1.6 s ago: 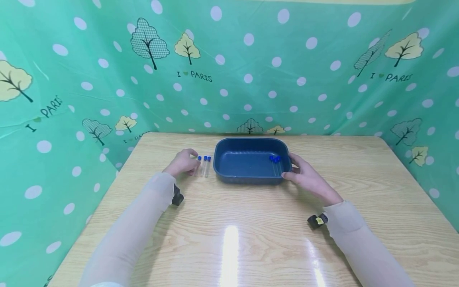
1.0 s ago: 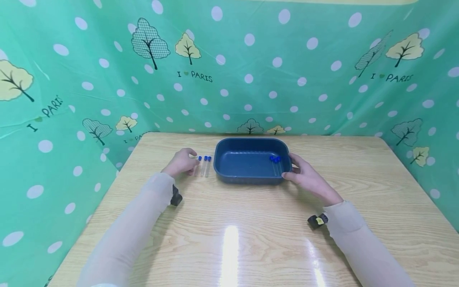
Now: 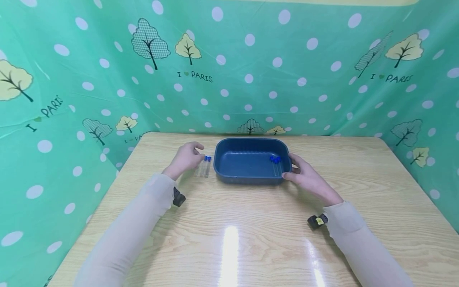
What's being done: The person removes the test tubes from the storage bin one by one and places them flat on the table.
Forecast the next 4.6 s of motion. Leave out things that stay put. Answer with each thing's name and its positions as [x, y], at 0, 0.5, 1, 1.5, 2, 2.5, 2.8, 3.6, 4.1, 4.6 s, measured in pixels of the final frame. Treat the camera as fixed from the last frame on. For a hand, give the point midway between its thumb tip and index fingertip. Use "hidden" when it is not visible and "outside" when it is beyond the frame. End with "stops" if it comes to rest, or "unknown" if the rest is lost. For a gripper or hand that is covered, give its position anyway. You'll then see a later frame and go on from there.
left hand: [201, 152] [206, 151] [213, 148] [220, 149] [229, 150] [239, 152] [245, 155] [255, 160] [260, 161] [264, 161]

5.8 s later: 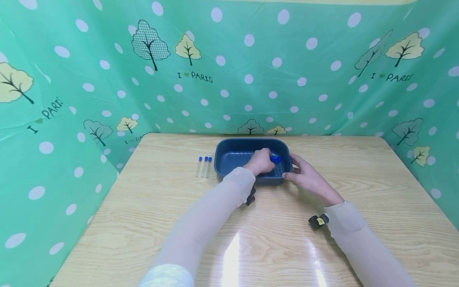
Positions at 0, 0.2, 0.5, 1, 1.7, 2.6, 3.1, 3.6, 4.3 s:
clear test tube with blue cap: [274, 166] [274, 166] [274, 166] [274, 166] [274, 165] [274, 165] [271, 163] [268, 160] [266, 158]

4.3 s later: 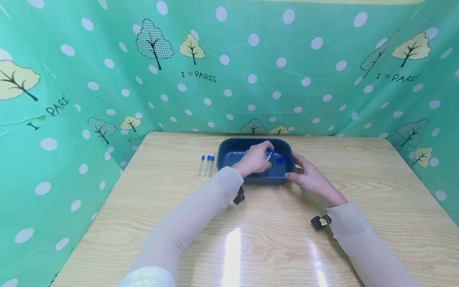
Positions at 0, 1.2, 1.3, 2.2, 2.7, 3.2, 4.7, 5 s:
clear test tube with blue cap: [269, 158] [260, 157] [258, 155] [250, 156] [245, 157] [239, 158] [215, 156] [210, 156]
left hand: [270, 157] [260, 156] [259, 155] [251, 156] [245, 156] [239, 158] [213, 155] [210, 156]

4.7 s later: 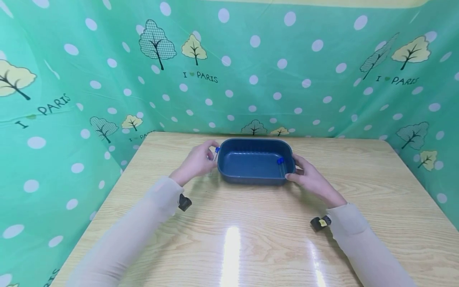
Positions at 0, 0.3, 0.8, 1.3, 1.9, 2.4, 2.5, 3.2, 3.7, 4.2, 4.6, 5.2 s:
clear test tube with blue cap: [215, 155] [210, 156] [205, 157] [201, 159] [198, 163] stops
left hand: [214, 155] [210, 156] [203, 156] [198, 158] [194, 160] [194, 161] [194, 162] [194, 160] [194, 159] [194, 158] [195, 157] [201, 156]

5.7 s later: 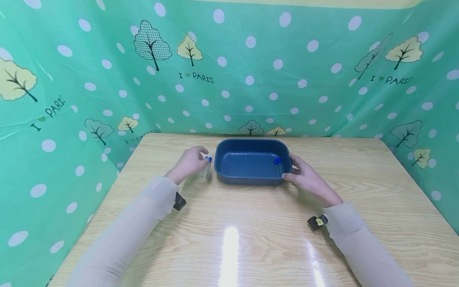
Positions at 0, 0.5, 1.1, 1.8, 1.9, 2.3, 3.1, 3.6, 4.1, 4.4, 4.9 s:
left hand: [204, 157] [215, 155] [227, 154] [244, 158] [247, 158] [252, 158] [260, 159] [266, 160] [272, 161] [273, 162] [275, 163]

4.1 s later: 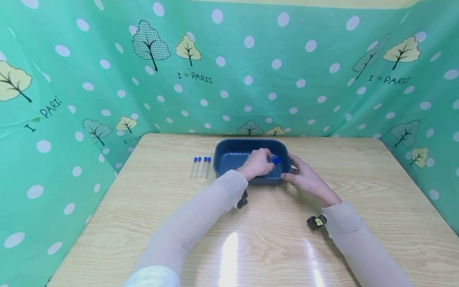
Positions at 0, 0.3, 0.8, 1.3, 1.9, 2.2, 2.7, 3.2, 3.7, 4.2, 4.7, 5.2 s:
clear test tube with blue cap: [276, 169] [276, 169] [276, 169] [276, 169] [277, 168] [278, 168] [278, 168] [276, 168] [274, 167] [271, 167] [268, 167] [266, 163]

